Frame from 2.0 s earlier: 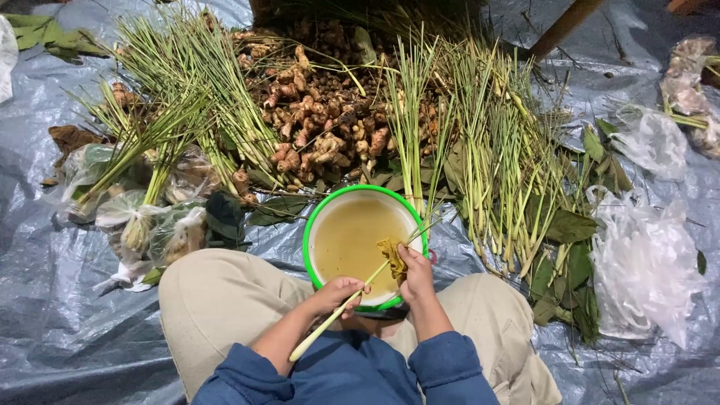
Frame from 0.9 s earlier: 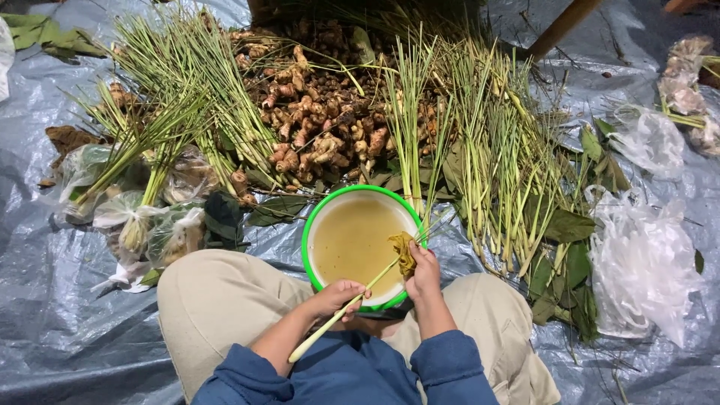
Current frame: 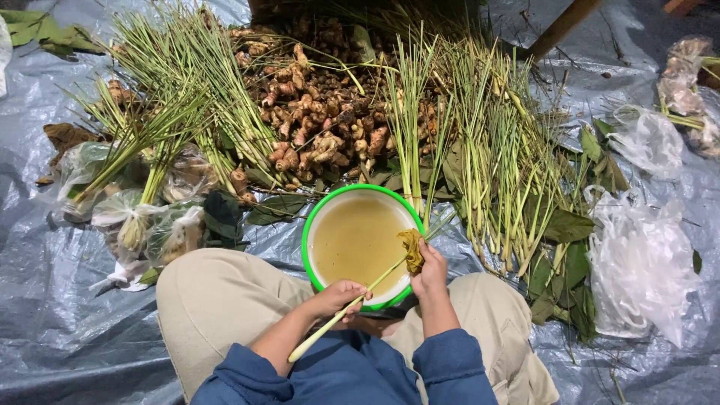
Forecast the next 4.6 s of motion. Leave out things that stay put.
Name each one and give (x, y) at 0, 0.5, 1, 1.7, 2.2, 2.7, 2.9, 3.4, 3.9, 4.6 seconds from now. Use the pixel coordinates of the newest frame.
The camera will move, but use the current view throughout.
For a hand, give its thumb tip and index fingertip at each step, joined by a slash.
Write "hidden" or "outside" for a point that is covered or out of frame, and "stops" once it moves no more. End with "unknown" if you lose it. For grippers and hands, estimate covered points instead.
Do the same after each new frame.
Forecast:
lemongrass stalk: (368, 290) (369, 293) (369, 294) (369, 296) (368, 299) (367, 303) (367, 303) (366, 308) (360, 288) (356, 286)
yellow cloth: (412, 250) (419, 248) (424, 248) (432, 245) (436, 245) (442, 245) (444, 246) (459, 245) (473, 246) (387, 280)
left hand: (365, 289)/(367, 300) (366, 292)/(366, 302) (367, 294)/(367, 304) (367, 297)/(366, 307) (366, 299)/(362, 311) (364, 302)/(365, 314) (363, 304)/(364, 315) (362, 309)/(364, 320) (357, 286)/(357, 297) (354, 282)/(354, 291)
right hand: (423, 239)/(417, 240) (431, 240)/(426, 239) (437, 238)/(431, 237) (447, 236)/(439, 235) (451, 237)/(445, 235) (456, 238)/(448, 234) (459, 238)/(452, 234) (476, 240)/(470, 237) (495, 241)/(485, 239) (397, 281)/(388, 277)

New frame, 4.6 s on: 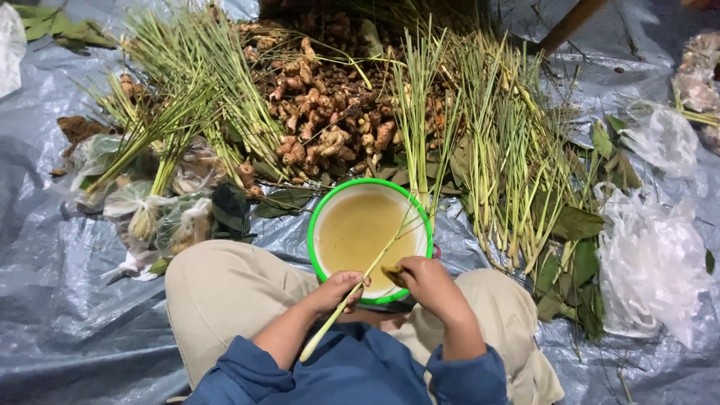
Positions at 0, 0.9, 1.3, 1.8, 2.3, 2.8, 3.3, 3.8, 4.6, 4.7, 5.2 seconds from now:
lemongrass stalk: (363, 280) (364, 271) (366, 274) (386, 264) (373, 254) (379, 250) (391, 251) stops
yellow cloth: (394, 275) (379, 260) (378, 258) (391, 254) (363, 266) (367, 269) (384, 259) stops
left hand: (361, 276)/(361, 285) (358, 271)/(365, 277) (361, 276)/(365, 283) (370, 290)/(371, 301) (361, 274)/(364, 291) (363, 271)/(365, 287) (367, 278)/(367, 293) (366, 283)/(371, 294) stops
right hand: (404, 275)/(396, 271) (395, 246)/(381, 244) (397, 244)/(381, 241) (408, 243)/(399, 242) (375, 255)/(370, 259) (375, 256)/(371, 257) (394, 248)/(389, 247) stops

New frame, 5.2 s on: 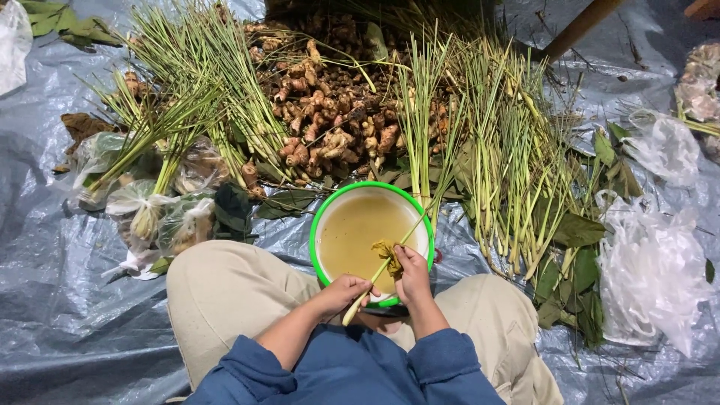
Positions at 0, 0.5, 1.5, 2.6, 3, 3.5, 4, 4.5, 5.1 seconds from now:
yellow cloth: (387, 256) (388, 256) (391, 254) (364, 269) (368, 268) (378, 263) (383, 258) (389, 254) (403, 250)
right hand: (398, 245)/(394, 244) (398, 245)/(394, 244) (401, 244)/(397, 243) (373, 261)/(370, 263) (375, 260)/(372, 264) (386, 253)/(384, 254) (394, 250)/(390, 249) (400, 246)/(396, 244) (415, 241)/(410, 238)

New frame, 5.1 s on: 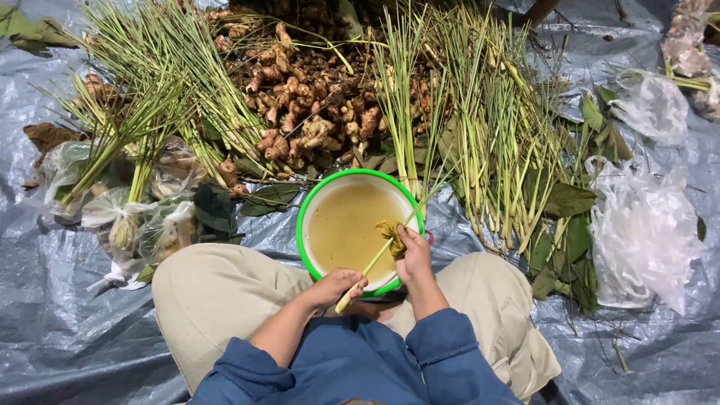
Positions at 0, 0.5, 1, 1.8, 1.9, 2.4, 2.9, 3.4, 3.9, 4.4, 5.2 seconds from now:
lemongrass stalk: (390, 241) (394, 243) (392, 244) (375, 232) (376, 231) (385, 234) (390, 239) (395, 243) (370, 261) (351, 275) (353, 278)
yellow cloth: (391, 237) (401, 231) (399, 230) (353, 261) (355, 262) (370, 252) (385, 243) (397, 237) (375, 250) (353, 262) (370, 252)
left hand: (362, 273)/(361, 284) (363, 274)/(361, 286) (364, 276)/(365, 287) (352, 262)/(354, 275) (354, 264)/(354, 276) (357, 267)/(356, 278) (359, 273)/(358, 283) (362, 278)/(360, 290) (354, 280)/(363, 281) (352, 269)/(350, 279) (353, 273)/(356, 282)
right hand: (403, 227)/(398, 225) (412, 223)/(408, 220) (412, 223)/(407, 221) (363, 250)/(360, 256) (361, 250)/(359, 253) (379, 238)/(375, 240) (395, 230)/(390, 231) (410, 229)/(405, 226) (385, 239)/(381, 241) (358, 252)/(358, 257) (376, 241)/(378, 249)

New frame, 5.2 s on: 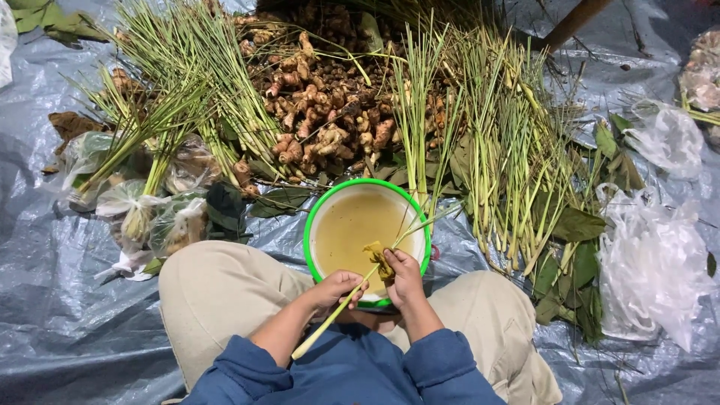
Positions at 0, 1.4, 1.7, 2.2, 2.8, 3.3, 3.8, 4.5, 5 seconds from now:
lemongrass stalk: (361, 285) (364, 288) (365, 290) (360, 302) (347, 313) stops
yellow cloth: (380, 260) (396, 254) (399, 251) (392, 256) (380, 259) (387, 257) (397, 252) (413, 248) (423, 245)
left hand: (361, 279)/(363, 289) (365, 284)/(367, 292) (367, 286)/(368, 294) (366, 292)/(367, 302) (365, 284)/(365, 289) (367, 285)/(366, 289) (368, 289)/(367, 291) stops
right hand: (386, 250)/(388, 258) (405, 240)/(404, 246) (408, 238)/(405, 240) (401, 242)/(398, 242) (386, 247)/(385, 248) (395, 242)/(393, 249) (407, 239)/(402, 244) (424, 237)/(421, 237) (434, 234)/(431, 235)

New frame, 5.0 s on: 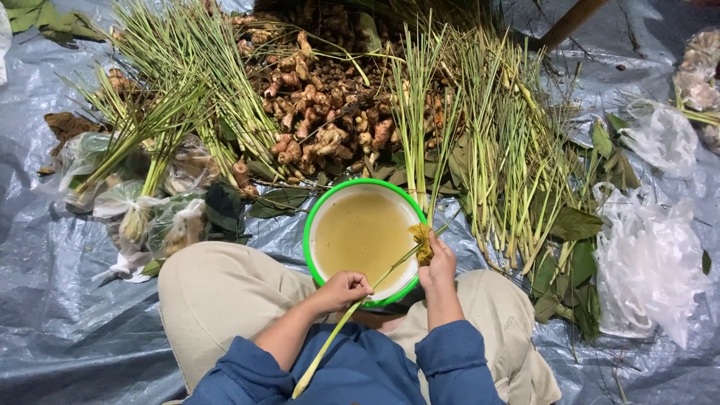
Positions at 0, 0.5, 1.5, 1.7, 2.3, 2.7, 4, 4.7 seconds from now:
lemongrass stalk: (347, 315) (347, 315) (347, 316) (347, 316) (344, 320) (337, 285) (345, 282) (348, 282)
yellow cloth: (422, 243) (428, 242) (440, 241) (441, 240) (454, 239) (456, 242) (384, 252) (375, 257)
left hand: (369, 293)/(368, 294) (370, 295)/(369, 295) (371, 298)/(370, 299) (371, 298)/(370, 299) (369, 296)/(368, 297) (338, 250)/(340, 252) (359, 277)/(356, 274) (354, 268)/(357, 283)
right hand: (433, 232)/(429, 233) (441, 232)/(437, 232) (455, 231)/(451, 229) (457, 231)/(452, 229) (471, 232)/(465, 230) (474, 233)/(467, 233) (398, 242)/(386, 242) (383, 247)/(378, 251)

